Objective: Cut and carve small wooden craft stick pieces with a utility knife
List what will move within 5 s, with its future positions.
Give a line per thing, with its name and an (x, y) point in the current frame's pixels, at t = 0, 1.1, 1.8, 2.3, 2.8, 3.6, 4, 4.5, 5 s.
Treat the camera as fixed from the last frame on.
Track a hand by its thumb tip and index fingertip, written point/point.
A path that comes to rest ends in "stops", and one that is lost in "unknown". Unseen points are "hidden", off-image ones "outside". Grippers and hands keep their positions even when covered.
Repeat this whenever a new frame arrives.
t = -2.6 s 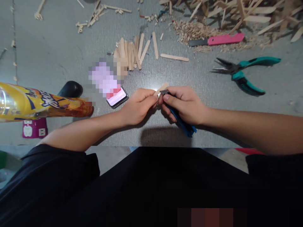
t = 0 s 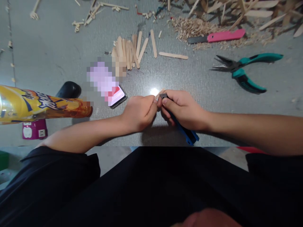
small wooden craft stick: (159, 96) (158, 89) (159, 93) (159, 92) (160, 94) (159, 90) (159, 90) stops
blue utility knife: (179, 122) (182, 112) (179, 120) (178, 117) (180, 121) (177, 114) (177, 114) (177, 115) (179, 113)
right hand: (158, 100)/(161, 107) (155, 93)/(162, 101) (158, 100)/(163, 108) (160, 97)/(160, 104) (160, 100)/(162, 108) (157, 94)/(163, 105) (156, 94)/(162, 103) (156, 96)/(161, 104) (160, 89)/(164, 99)

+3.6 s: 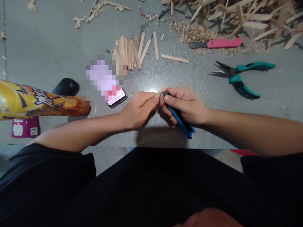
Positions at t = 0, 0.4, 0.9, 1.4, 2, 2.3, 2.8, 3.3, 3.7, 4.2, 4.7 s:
right hand: (159, 95)/(164, 106) (158, 95)/(163, 104) (157, 97)/(162, 105) (162, 90)/(166, 100) (161, 90)/(164, 98) (159, 95)/(162, 102) (159, 98)/(166, 109) (159, 94)/(164, 103) stops

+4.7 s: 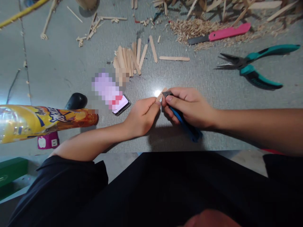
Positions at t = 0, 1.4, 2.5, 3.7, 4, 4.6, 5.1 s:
blue utility knife: (182, 118) (182, 119) (183, 119) (183, 119) (183, 118) (184, 120) (188, 125)
left hand: (162, 100)/(153, 116) (163, 102)/(154, 117) (163, 103)/(151, 116) (163, 99)/(154, 116) (161, 100)/(156, 115) (161, 102)/(153, 115) (160, 107)/(154, 116)
right hand: (158, 96)/(167, 106) (160, 102)/(168, 113) (158, 99)/(169, 111) (160, 100)/(164, 107) (161, 100)/(163, 107) (160, 101)/(164, 108) (162, 106)/(166, 113)

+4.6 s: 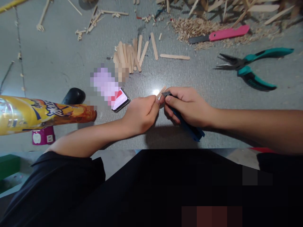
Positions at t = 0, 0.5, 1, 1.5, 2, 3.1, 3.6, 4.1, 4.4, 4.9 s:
blue utility knife: (183, 117) (187, 123) (187, 122) (184, 116) (186, 115) (182, 115) (185, 119) (184, 115) stops
left hand: (161, 100)/(152, 112) (160, 105)/(153, 114) (160, 103)/(154, 114) (161, 97)/(152, 112) (162, 94)/(152, 111) (162, 97)/(152, 111) (161, 101)/(153, 113) (161, 97)/(156, 111) (160, 99)/(154, 112) (161, 100)/(158, 113)

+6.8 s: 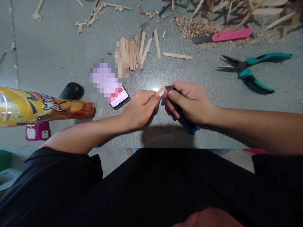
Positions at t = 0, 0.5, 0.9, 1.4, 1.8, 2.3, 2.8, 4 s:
right hand: (162, 90)/(166, 99) (160, 95)/(163, 101) (159, 95)/(163, 101) (160, 95)/(164, 100) (165, 98)/(170, 107) (160, 97)/(162, 103) (162, 99)/(164, 104) (157, 100)/(165, 108)

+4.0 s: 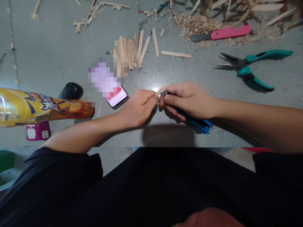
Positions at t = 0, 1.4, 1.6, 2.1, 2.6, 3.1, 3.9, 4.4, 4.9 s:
small wooden craft stick: (160, 91) (161, 93) (161, 92) (161, 89) (160, 88) (160, 89) (160, 91) (161, 94) (161, 98)
blue utility knife: (186, 113) (185, 116) (185, 113) (183, 112) (182, 112) (182, 113) (183, 118) (184, 118) (185, 124)
right hand: (156, 99)/(164, 107) (157, 98)/(164, 105) (157, 96)/(163, 104) (158, 93)/(163, 101) (159, 91)/(166, 100) (159, 93)/(164, 101) (159, 96)/(164, 103) (158, 97)/(165, 105) (158, 103)/(165, 109)

